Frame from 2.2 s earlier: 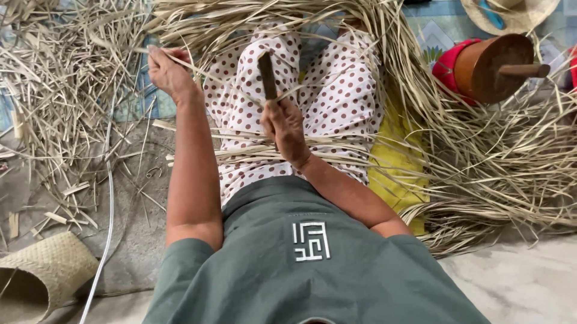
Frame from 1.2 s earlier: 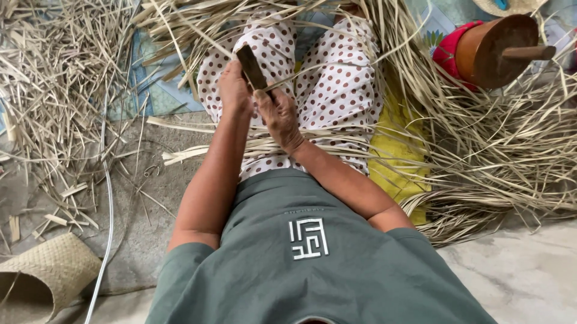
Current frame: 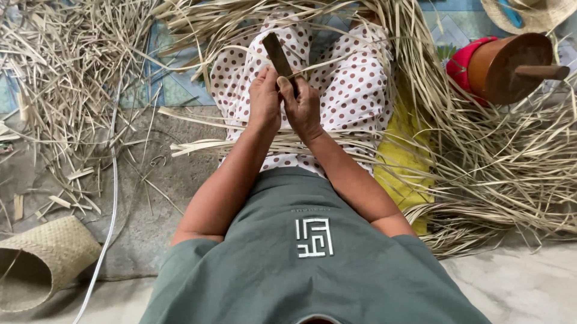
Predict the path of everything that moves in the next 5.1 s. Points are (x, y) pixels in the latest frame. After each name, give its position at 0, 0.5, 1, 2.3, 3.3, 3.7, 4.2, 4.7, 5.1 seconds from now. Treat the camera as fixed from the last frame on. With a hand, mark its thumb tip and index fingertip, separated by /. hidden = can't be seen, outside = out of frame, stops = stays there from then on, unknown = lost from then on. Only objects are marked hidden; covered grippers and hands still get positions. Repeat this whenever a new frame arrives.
flat bamboo scraper stick: (280, 63) (270, 74) (306, 48) (284, 74) (380, 77) (341, 73) (297, 69) (452, 33) (284, 86)
long dried palm leaf strip: (287, 76) (255, 74) (292, 65) (307, 79) (291, 78) (283, 80) (291, 88) (214, 104) (289, 86)
left hand: (265, 60)/(275, 65) (230, 50)/(240, 60) (263, 65)/(285, 67) (277, 89)/(280, 83) (215, 81)/(221, 90) (250, 84)/(257, 82) (278, 103)/(283, 106) (231, 123)/(236, 119) (274, 105)/(278, 103)
right hand: (280, 79)/(281, 88) (274, 98)/(272, 107) (300, 69)/(288, 73) (285, 89)/(286, 93) (390, 75)/(387, 95) (358, 86)/(326, 88) (307, 89)/(298, 68) (438, 36)/(442, 23) (292, 105)/(293, 112)

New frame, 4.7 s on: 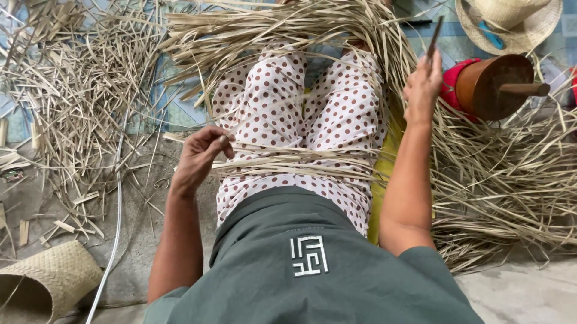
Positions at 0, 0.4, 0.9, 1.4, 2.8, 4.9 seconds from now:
flat bamboo scraper stick: (431, 52) (278, 105) (309, 99) (512, 116) (345, 111) hidden
long dried palm leaf strip: (212, 123) (282, 105) (286, 120) (198, 84) (241, 118) hidden
left hand: (228, 140)/(233, 137) (269, 123)/(273, 121) (265, 126)/(270, 126) (200, 114)/(202, 113) (243, 134)/(248, 128) (332, 134)/(343, 123)
right hand: (418, 55)/(421, 44) (285, 122)/(287, 128) (318, 108)/(315, 128) (522, 129)/(481, 129) (337, 115)/(325, 105) unknown

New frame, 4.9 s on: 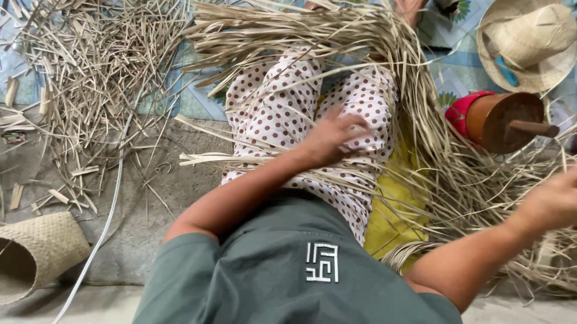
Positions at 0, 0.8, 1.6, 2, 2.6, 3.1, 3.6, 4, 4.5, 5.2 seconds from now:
flat bamboo scraper stick: hidden (336, 97) (325, 108) (320, 108) (320, 118) (337, 143) (382, 134) (302, 117) (335, 143) (321, 116)
long dried palm leaf strip: hidden (262, 72) (333, 94) (342, 103) (332, 111) (340, 125) (331, 128) (332, 117) (337, 121) (293, 108)
left hand: (356, 140)/(368, 132) (251, 92)/(255, 92) (306, 119)/(309, 118) (318, 123)/(320, 131) (308, 126)/(304, 139) (289, 140)/(283, 152) (264, 137)/(258, 151) (295, 132)/(287, 143) (270, 137)/(263, 151) (225, 96)/(229, 92)

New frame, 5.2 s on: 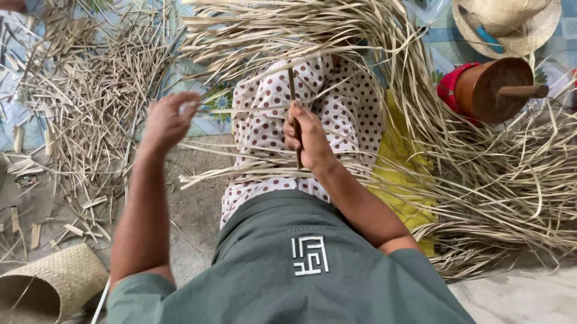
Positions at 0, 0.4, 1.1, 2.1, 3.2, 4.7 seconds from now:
flat bamboo scraper stick: (295, 112) (292, 115) (299, 87) (263, 108) (293, 90) (298, 99)
long dried palm leaf strip: (266, 109) (286, 108) (285, 99) (274, 115) (296, 103) (285, 91)
left hand: (198, 108)/(203, 103) (269, 81)/(275, 84) (267, 112)/(273, 113) (252, 79)/(260, 89) (271, 86)/(284, 88) (280, 88)/(290, 93)
right hand: (297, 102)/(295, 121) (292, 107)/(291, 126) (293, 98)/(287, 114) (263, 120)/(268, 133) (288, 101)/(287, 118) (296, 112)/(294, 126)

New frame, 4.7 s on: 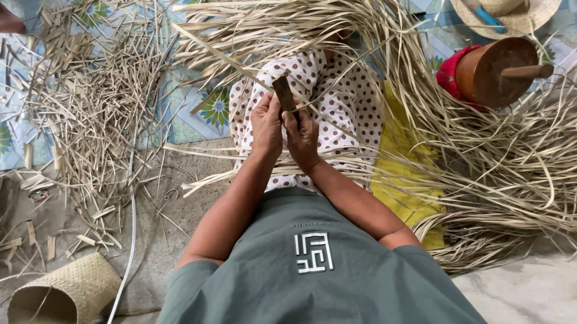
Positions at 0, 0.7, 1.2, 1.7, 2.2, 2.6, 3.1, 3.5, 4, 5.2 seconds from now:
flat bamboo scraper stick: (287, 99) (283, 119) (310, 101) (284, 105) (282, 120) (308, 93) (281, 109) (280, 119) (296, 91) (285, 107)
long dried palm leaf strip: (273, 92) (266, 121) (286, 109) (270, 105) (258, 120) (288, 102) (275, 120) (259, 123) (282, 104) (262, 120)
left hand: (268, 89)/(280, 93) (228, 72)/(240, 76) (265, 108)/(283, 106) (265, 102)/(274, 107) (213, 88)/(225, 93) (240, 104)/(267, 100) (256, 102)/(268, 110) (212, 89)/(226, 95) (220, 109)/(253, 97) (193, 103)/(220, 96)
right hand: (286, 112)/(285, 126) (284, 132)/(279, 149) (309, 103)/(304, 119) (281, 115)/(280, 129) (283, 130)/(282, 153) (307, 100)/(299, 115) (283, 121)/(281, 136) (282, 133)/(283, 151) (294, 104)/(289, 119) (284, 123)/(280, 138)

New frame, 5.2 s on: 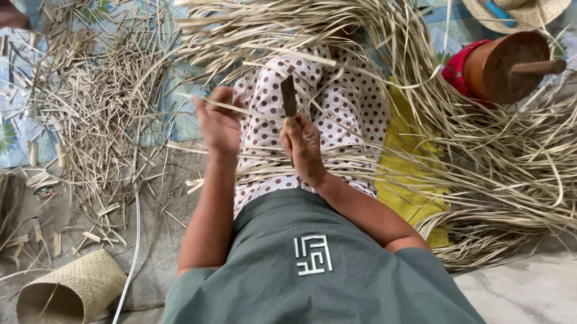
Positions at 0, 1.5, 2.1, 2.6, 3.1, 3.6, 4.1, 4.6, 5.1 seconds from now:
flat bamboo scraper stick: (289, 103) (286, 99) (291, 111) (275, 118) (270, 121) (298, 123) (266, 110) (282, 121) (319, 114)
long dried palm leaf strip: (266, 116) (275, 114) (272, 123) (293, 118) (265, 132) (246, 128) (255, 126) (262, 129) (280, 137)
left hand: (197, 98)/(224, 91) (257, 123)/(259, 129) (253, 117)/(257, 122) (266, 139)/(271, 128) (259, 133)/(264, 135) (184, 126)/(188, 130) (248, 128)/(254, 128) (260, 134)/(268, 134) (268, 150)/(270, 153)
right hand: (289, 119)/(284, 134) (287, 113)/(285, 125) (293, 121)/(291, 137) (280, 129)/(279, 141) (275, 130)/(276, 149) (306, 127)/(304, 147) (256, 127)/(248, 127) (263, 131)/(265, 130) (294, 117)/(292, 119)

